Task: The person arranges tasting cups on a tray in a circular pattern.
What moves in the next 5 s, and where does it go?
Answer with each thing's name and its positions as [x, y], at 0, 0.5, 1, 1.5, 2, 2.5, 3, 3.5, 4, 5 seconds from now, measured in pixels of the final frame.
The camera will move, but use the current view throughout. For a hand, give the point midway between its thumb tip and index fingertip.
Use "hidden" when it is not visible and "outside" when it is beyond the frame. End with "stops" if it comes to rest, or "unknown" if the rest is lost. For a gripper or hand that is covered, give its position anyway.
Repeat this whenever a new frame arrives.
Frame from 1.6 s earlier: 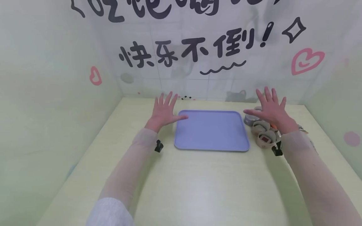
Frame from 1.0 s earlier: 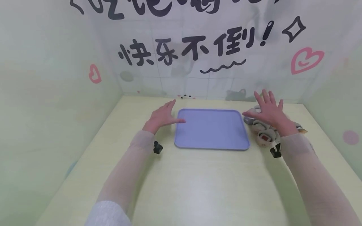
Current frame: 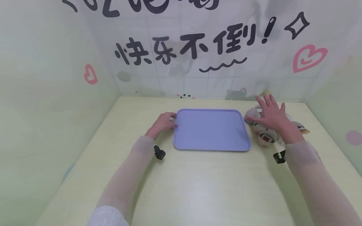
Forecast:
white patterned paper cup: hidden hidden [285, 137] [285, 137] [285, 137] [286, 136] [286, 136] [287, 136] [288, 133] [280, 121]
left hand: [172, 120] [172, 122] [172, 123] [172, 123] [169, 121] [170, 123] [169, 124] [167, 126] stops

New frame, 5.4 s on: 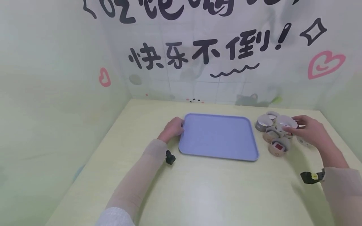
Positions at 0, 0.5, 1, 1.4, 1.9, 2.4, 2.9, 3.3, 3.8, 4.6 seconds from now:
white patterned paper cup: [285, 124] [271, 122] [254, 119] [240, 117] [230, 116] [223, 117] [220, 118] stops
right hand: [283, 123] [268, 120] [251, 117] [237, 116] [227, 114] [220, 115] [217, 116] [217, 117] [219, 116] [230, 118]

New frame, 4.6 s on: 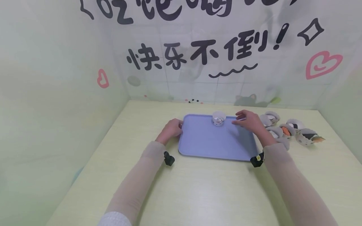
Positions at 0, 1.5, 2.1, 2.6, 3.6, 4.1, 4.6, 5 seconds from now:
right hand: [229, 118] [270, 128] [282, 138] [282, 144] [276, 145] stops

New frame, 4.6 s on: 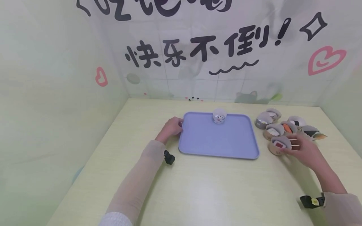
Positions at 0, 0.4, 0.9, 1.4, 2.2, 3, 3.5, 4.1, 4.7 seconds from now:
brown cup with red-centered sushi: [279, 146] [279, 145] [275, 141] [266, 136] [247, 127] [237, 123] [233, 122] stops
right hand: [276, 143] [276, 142] [272, 138] [263, 133] [244, 123] [234, 120] [231, 120] stops

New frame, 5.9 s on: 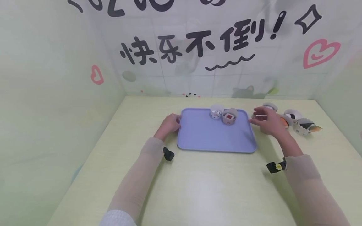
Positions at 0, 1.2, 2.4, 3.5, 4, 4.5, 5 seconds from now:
right hand: [246, 115] [290, 110] [310, 121] [306, 126] [308, 127] [308, 124] [304, 122]

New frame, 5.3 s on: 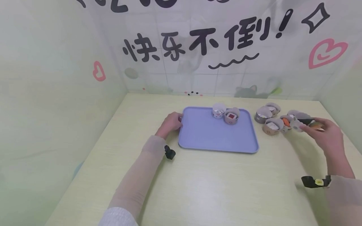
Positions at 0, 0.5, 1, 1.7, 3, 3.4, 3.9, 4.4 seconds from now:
patterned cup with seaweed hand roll: [301, 122] [286, 119] [266, 117] [247, 122] [241, 122] stops
right hand: [303, 121] [286, 118] [265, 118] [246, 121] [239, 120] [240, 121] [241, 120] [252, 118]

